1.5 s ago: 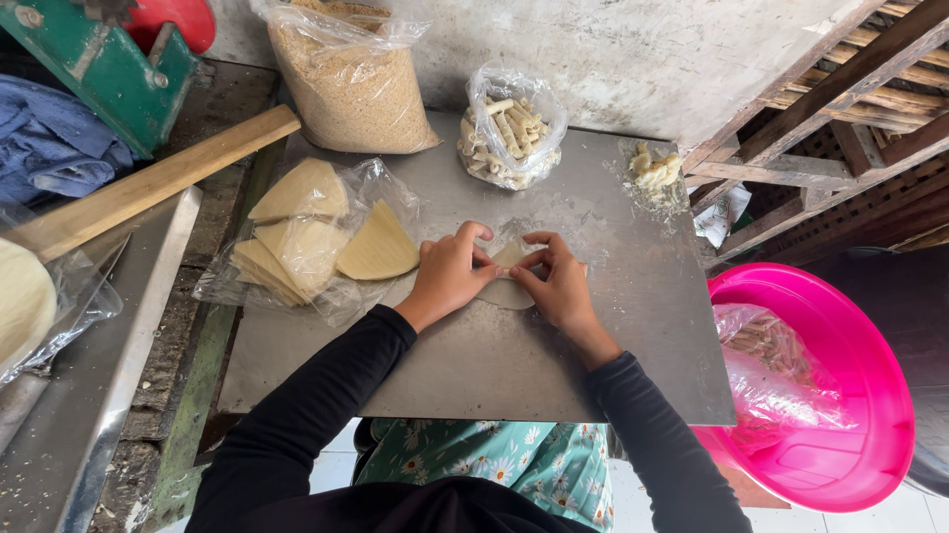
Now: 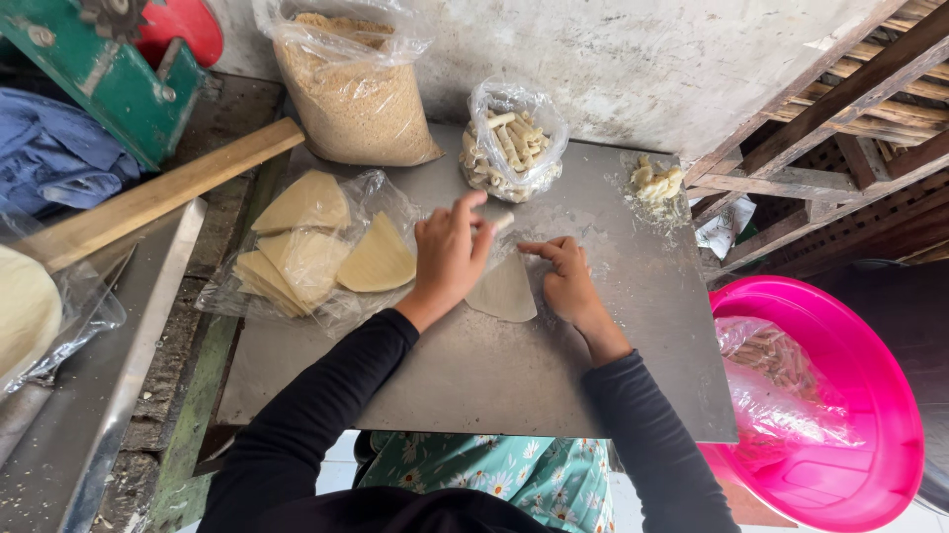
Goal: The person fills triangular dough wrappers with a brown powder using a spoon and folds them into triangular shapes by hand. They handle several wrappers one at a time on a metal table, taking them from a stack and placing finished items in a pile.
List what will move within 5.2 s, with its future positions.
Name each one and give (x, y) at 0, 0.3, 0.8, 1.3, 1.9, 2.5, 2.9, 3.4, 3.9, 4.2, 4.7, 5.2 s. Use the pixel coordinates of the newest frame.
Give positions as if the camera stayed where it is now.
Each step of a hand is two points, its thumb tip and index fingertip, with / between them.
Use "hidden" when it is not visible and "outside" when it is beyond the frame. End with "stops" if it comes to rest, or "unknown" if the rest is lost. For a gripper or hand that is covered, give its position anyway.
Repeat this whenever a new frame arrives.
small rolled dough wrapper: (500, 225) (525, 126) (515, 138) stops
clear plastic spoon: hidden hidden hidden hidden hidden outside (377, 9) (400, 9) (504, 131) (546, 260) (536, 293) (533, 311)
left hand: (493, 227)/(483, 196) (525, 136)/(515, 90) (487, 283)/(483, 246) (482, 295)/(475, 258) (478, 289)/(476, 254) (475, 277)/(473, 248) (476, 278)/(472, 247) (476, 280)/(472, 243) (477, 284)/(470, 240) (473, 287)/(465, 238) (478, 288)/(472, 241) (486, 288)/(475, 242)
right hand: (558, 279)/(521, 248) (555, 285)/(517, 258) (561, 277)/(529, 245) (555, 276)/(522, 255) (411, 50)/(418, 18) outside (410, 16)/(403, 8) (455, 8)/outside (559, 129)/(554, 120) (593, 257)/(590, 249) (577, 303)/(576, 293) (585, 338)/(579, 328)

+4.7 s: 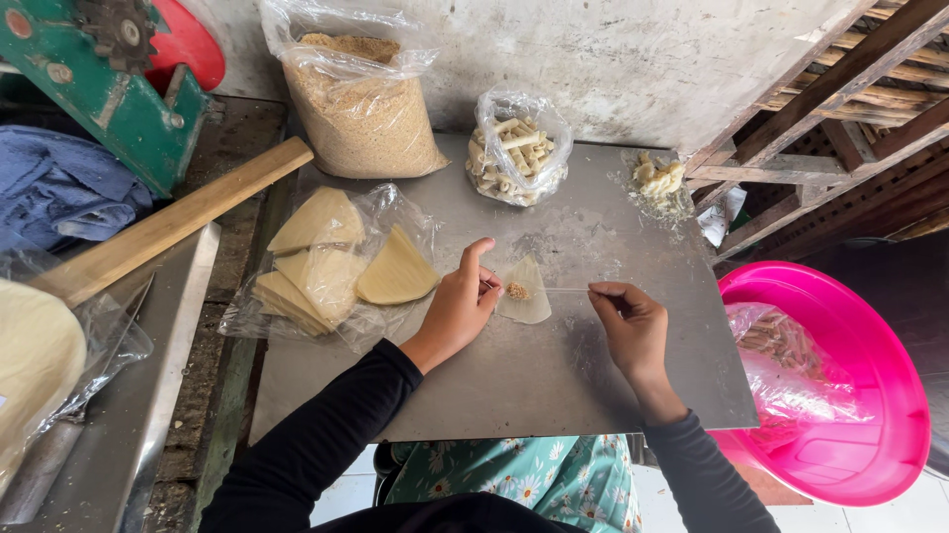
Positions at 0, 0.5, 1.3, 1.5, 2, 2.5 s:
left hand: (498, 289)/(489, 244) (506, 289)/(492, 245) (504, 291)/(504, 251) stops
right hand: (595, 297)/(593, 287) (607, 330)/(602, 321) (417, 47)/(423, 27) (481, 105)/(487, 68) (554, 307)/(548, 294) (536, 298)/(533, 291)

